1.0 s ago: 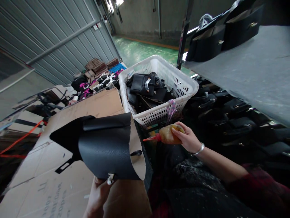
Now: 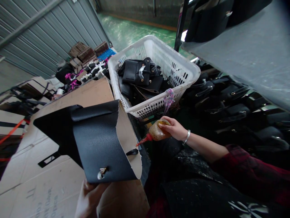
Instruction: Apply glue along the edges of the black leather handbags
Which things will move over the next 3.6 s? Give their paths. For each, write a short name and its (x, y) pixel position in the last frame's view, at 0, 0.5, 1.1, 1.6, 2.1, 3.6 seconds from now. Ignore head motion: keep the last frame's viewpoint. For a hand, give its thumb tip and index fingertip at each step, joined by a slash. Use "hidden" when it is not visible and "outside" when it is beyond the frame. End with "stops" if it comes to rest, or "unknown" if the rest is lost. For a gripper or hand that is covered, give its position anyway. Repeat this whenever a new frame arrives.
glue squeeze bottle with red nozzle: (158, 130) (158, 131) (158, 130) (162, 133) (163, 140) (166, 136)
left hand: (111, 176)/(108, 177) (112, 175)/(109, 174) (113, 175)/(109, 177) (110, 177)/(107, 177) (111, 179)/(109, 173) (116, 181)/(115, 175)
right hand: (159, 125)/(161, 125) (159, 126)/(161, 126) (160, 125)/(161, 124) (164, 128)/(166, 128) (164, 135)/(166, 134) (168, 132)/(171, 131)

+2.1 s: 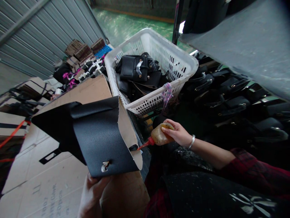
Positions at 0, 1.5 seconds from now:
left hand: (111, 173)/(109, 168) (116, 175)/(115, 170)

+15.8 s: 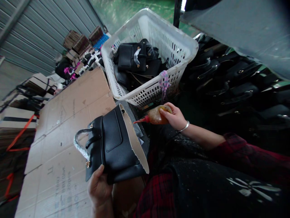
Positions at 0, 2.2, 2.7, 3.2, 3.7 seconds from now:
black leather handbag: (116, 145) (114, 151) (99, 133) (104, 146) (106, 148)
glue squeeze bottle with red nozzle: (157, 115) (167, 138) (167, 133) (167, 128) (167, 122)
left hand: (101, 163)/(102, 161) (66, 188)/(80, 187) (63, 144)/(63, 141) (70, 172)/(64, 163) (81, 174)/(73, 162)
right hand: (160, 110)/(163, 111) (164, 139)/(162, 138) unknown

